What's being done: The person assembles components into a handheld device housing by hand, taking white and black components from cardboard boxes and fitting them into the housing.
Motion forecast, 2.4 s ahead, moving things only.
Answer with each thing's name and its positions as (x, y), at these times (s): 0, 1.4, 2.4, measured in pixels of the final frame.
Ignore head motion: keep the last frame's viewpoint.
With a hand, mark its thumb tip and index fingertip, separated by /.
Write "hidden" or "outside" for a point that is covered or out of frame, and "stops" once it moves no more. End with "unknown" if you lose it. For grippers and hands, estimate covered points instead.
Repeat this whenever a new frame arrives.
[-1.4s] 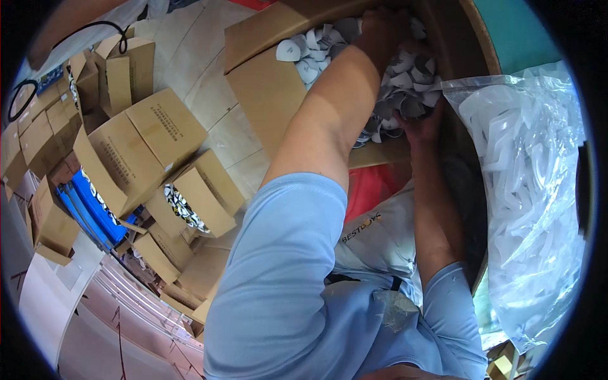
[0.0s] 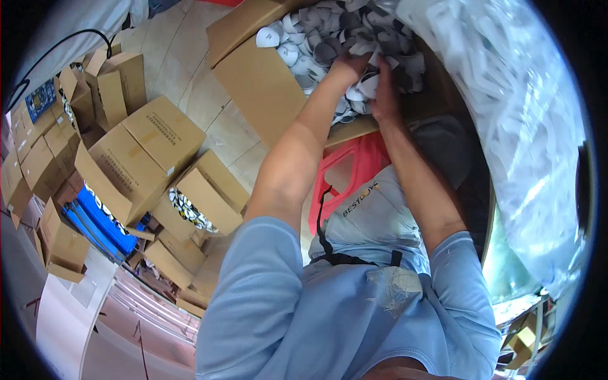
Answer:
bunch of white curved components: (366, 84) (432, 298) (419, 288)
left hand: (372, 60)/(361, 52) (425, 304)/(440, 298) (452, 193)/(456, 175)
right hand: (380, 58)/(375, 55) (417, 318)/(428, 312) (423, 299)/(428, 294)

